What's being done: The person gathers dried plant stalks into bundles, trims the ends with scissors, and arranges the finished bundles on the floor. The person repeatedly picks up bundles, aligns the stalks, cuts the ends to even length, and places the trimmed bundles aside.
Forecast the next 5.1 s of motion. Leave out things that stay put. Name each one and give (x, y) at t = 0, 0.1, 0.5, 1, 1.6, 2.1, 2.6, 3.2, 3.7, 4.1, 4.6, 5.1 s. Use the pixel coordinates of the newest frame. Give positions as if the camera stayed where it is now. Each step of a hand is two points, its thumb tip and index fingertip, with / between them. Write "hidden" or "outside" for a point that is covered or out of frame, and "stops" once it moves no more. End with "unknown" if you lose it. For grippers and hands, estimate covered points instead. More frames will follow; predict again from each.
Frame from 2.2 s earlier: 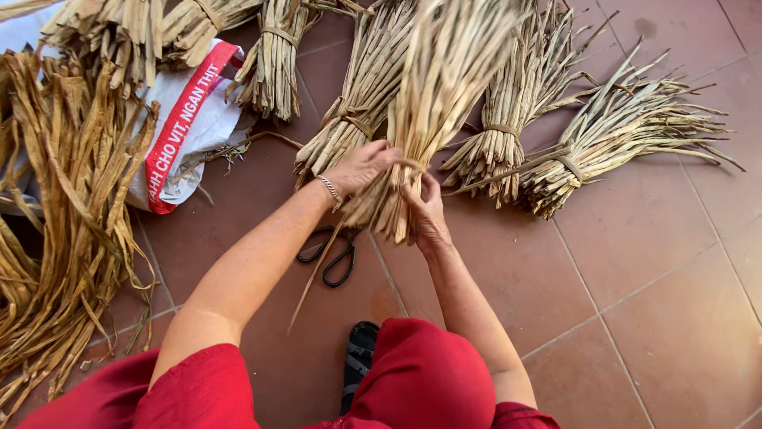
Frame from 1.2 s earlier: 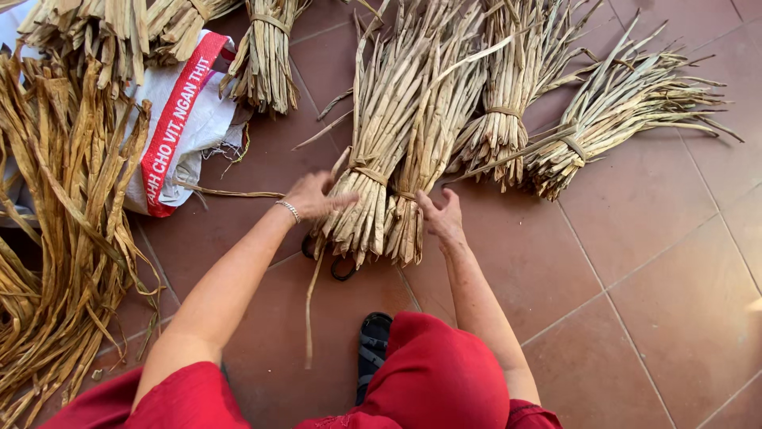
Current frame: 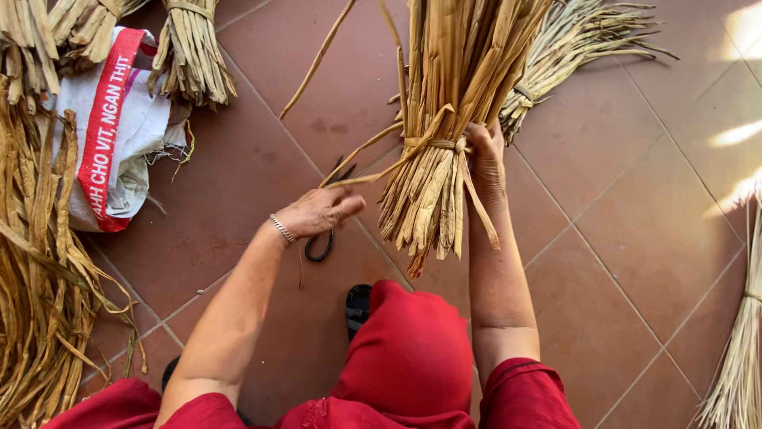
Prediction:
tied bundle of tan dried stalks: (494, 72) (512, 80) (600, 257) (615, 395) (640, 365) stops
tied bundle of tan dried stalks: (446, 77) (460, 91) (561, 240) (583, 375) (596, 359) stops
tied bundle of golden dried stalks: (445, 149) (445, 149) (445, 149) (445, 149) (445, 149) (445, 149) (445, 149) (445, 149) (445, 149) (472, 85) (352, 164) (376, 198)
tied bundle of greenish dried stalks: (560, 54) (560, 54) (560, 54) (560, 54) (560, 54) (560, 54) (560, 54) (533, 66) (500, 85) (524, 81) (463, 140) (481, 211)
left hand: (358, 205)/(356, 200) (356, 179)/(355, 159) (419, 223)/(413, 200) (385, 252)/(382, 240) (367, 256)/(368, 250) (357, 243)/(360, 240) (341, 241)/(345, 240) (344, 244)/(347, 243) (362, 218)/(363, 217) (310, 212)/(311, 210) (380, 173)/(380, 181) (402, 181)/(389, 156)
right hand: (467, 128)/(474, 104) (482, 135)/(489, 110) (583, 322)/(625, 275) outside (508, 407)/(528, 375) (466, 205)/(478, 195) unknown

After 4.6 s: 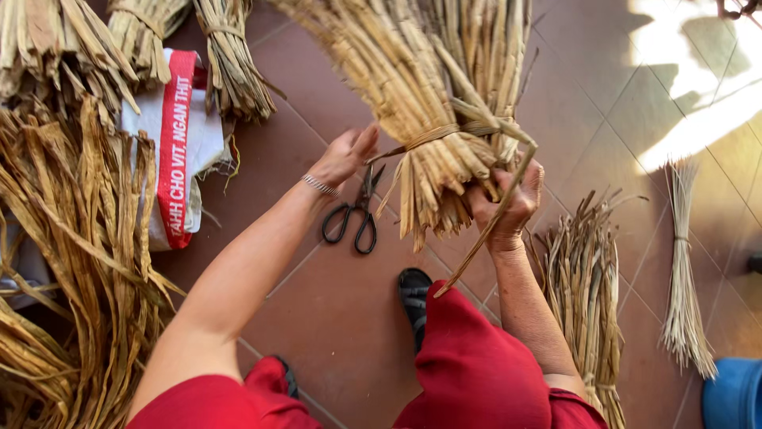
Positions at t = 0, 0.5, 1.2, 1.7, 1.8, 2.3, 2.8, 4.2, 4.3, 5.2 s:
tied bundle of golden dried stalks: (393, 83) (388, 137) (489, 192) (645, 288) (630, 291) (529, 263) (517, 260) (569, 272) (569, 272) (553, 265)
tied bundle of greenish dried stalks: (482, 66) (484, 140) (471, 173) stops
left hand: (376, 126)/(370, 140) (398, 133)/(380, 113) (453, 246)/(458, 175) (598, 277)/(595, 248) (573, 286)/(571, 253) (485, 278)/(485, 270) (493, 256)/(490, 245) (516, 295)/(508, 252) (518, 298)/(501, 259) (498, 299)/(490, 293)
right hand: (479, 180)/(490, 168) (505, 230)/(517, 206) (471, 221)/(501, 169) (591, 284)/(614, 254) (572, 291)/(602, 264) (497, 284)/(516, 265) (503, 302)/(505, 266) (542, 283)/(541, 273) (557, 290)/(543, 272) (530, 288)/(551, 275)

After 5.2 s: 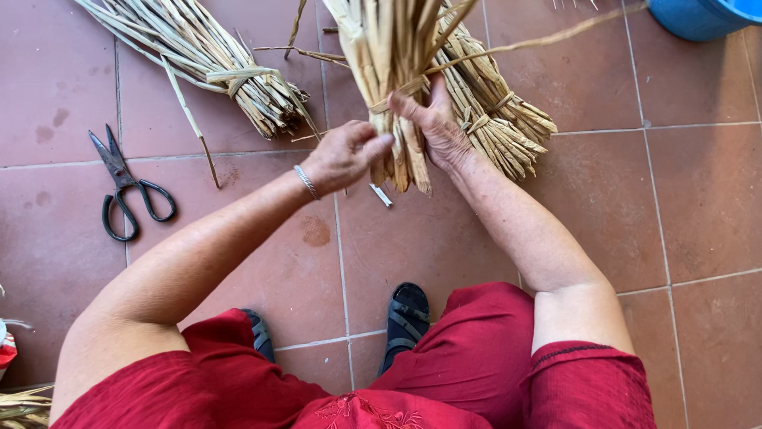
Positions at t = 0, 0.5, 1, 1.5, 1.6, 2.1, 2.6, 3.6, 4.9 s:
tied bundle of golden dried stalks: (391, 60) (367, 73) (355, 88) (379, 118) (385, 119) (443, 114) (549, 74) (463, 68) (463, 68)
tied bundle of greenish dried stalks: (196, 50) (196, 50) (196, 50) (196, 50) (196, 50) (196, 50) (196, 50) (196, 50) (233, 130)
left hand: (382, 139)/(376, 138) (355, 125)/(350, 115) (349, 135)/(331, 119) (388, 160)/(357, 108) (394, 171)/(366, 117) (386, 172)/(376, 125) (327, 182)/(330, 177) (240, 117)/(237, 133) (325, 207)/(321, 204)
right hand: (395, 105)/(427, 60) (381, 142)/(391, 79) (383, 190)/(385, 129) (402, 140)/(388, 126) (399, 146)/(395, 120) (427, 116)/(430, 93) (501, 23)/outside (454, 135)/(481, 61) (324, 187)/(318, 173)

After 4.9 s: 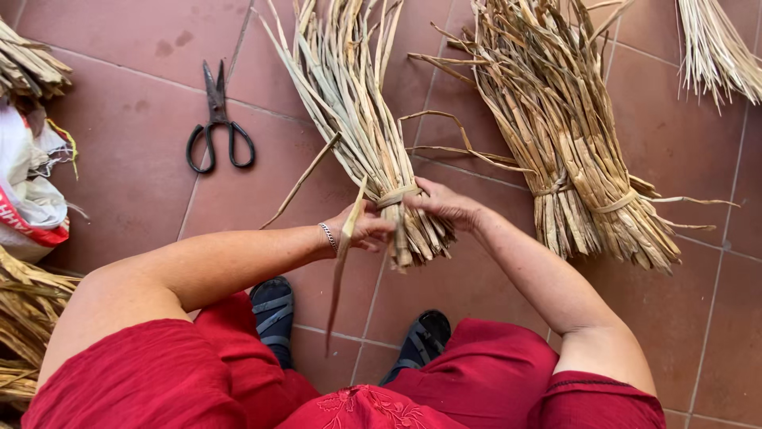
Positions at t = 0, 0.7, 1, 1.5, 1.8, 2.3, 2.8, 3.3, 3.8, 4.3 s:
tied bundle of golden dried stalks: (577, 137) (577, 137) (577, 137) (577, 137) (577, 137) (577, 137) (577, 137) (577, 137) (591, 93) (589, 97)
tied bundle of greenish dried stalks: (360, 125) (344, 121) (350, 109) (400, 132) (559, 159) (455, 139) (473, 123) (474, 137) (494, 131) (491, 128)
left hand: (394, 217)/(387, 210) (333, 100)/(328, 94) (348, 74)/(347, 65) (386, 104)/(394, 96) (418, 144)/(416, 128) (447, 222)/(438, 217) (479, 172)/(460, 178) (504, 206)/(483, 204) (508, 200)/(504, 196) (507, 203)/(493, 205)
right hand: (403, 199)/(397, 182) (418, 242)/(421, 193) (417, 242)/(425, 181) (405, 208)/(419, 141) (532, 151)/(564, 94) (470, 215)/(495, 164) (476, 188)/(496, 144) (717, 239)/(689, 234) (637, 211)/(658, 197) (697, 196)/(750, 175)

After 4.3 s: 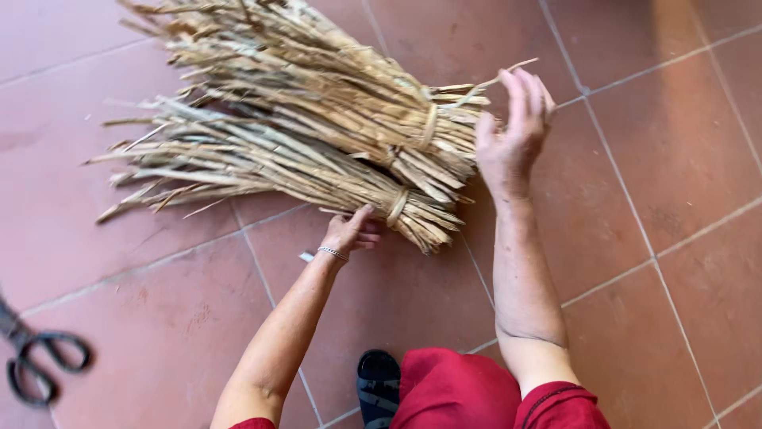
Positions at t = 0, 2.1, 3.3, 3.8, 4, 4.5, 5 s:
tied bundle of pale thick stalks: hidden outside outside (186, 151) (205, 146) (148, 220) (173, 212)
left hand: (368, 209)/(365, 213) outside outside (162, 377)/(99, 284) (48, 398)/(69, 259) (208, 243)/(168, 196) (219, 263)/(190, 238)
right hand: (485, 119)/(504, 78) (357, 224)/(350, 172) (84, 318)/(86, 259) (193, 174)/(193, 124) (216, 171)/(228, 113) (155, 261)/(152, 165) (202, 270)/(187, 221)

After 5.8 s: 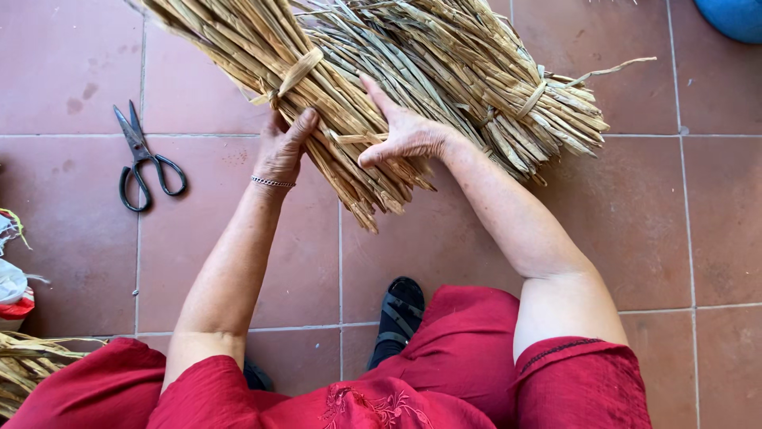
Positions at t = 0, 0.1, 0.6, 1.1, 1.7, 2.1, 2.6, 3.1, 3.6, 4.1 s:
tied bundle of pale thick stalks: (286, 77) (294, 85) (300, 107) (289, 115) (284, 110) (259, 111) (293, 94) (413, 90) (435, 99) (445, 97)
left hand: (309, 116)/(300, 93) (318, 121)/(312, 103) (342, 147)/(331, 128) (334, 145)/(318, 131) (325, 140)/(316, 127) (307, 138)/(293, 124) (342, 125)/(320, 110) (462, 140)/(435, 119) (479, 170)/(468, 155) (470, 176)/(454, 140)
right hand: (360, 165)/(360, 72) (364, 164)/(361, 100) (388, 129)/(390, 109) (384, 157)/(385, 151) (393, 164)/(402, 160) (404, 172)/(410, 166) (460, 96)/(457, 95) (536, 67)/(548, 46) (452, 160)/(462, 105) (466, 161)/(469, 113)

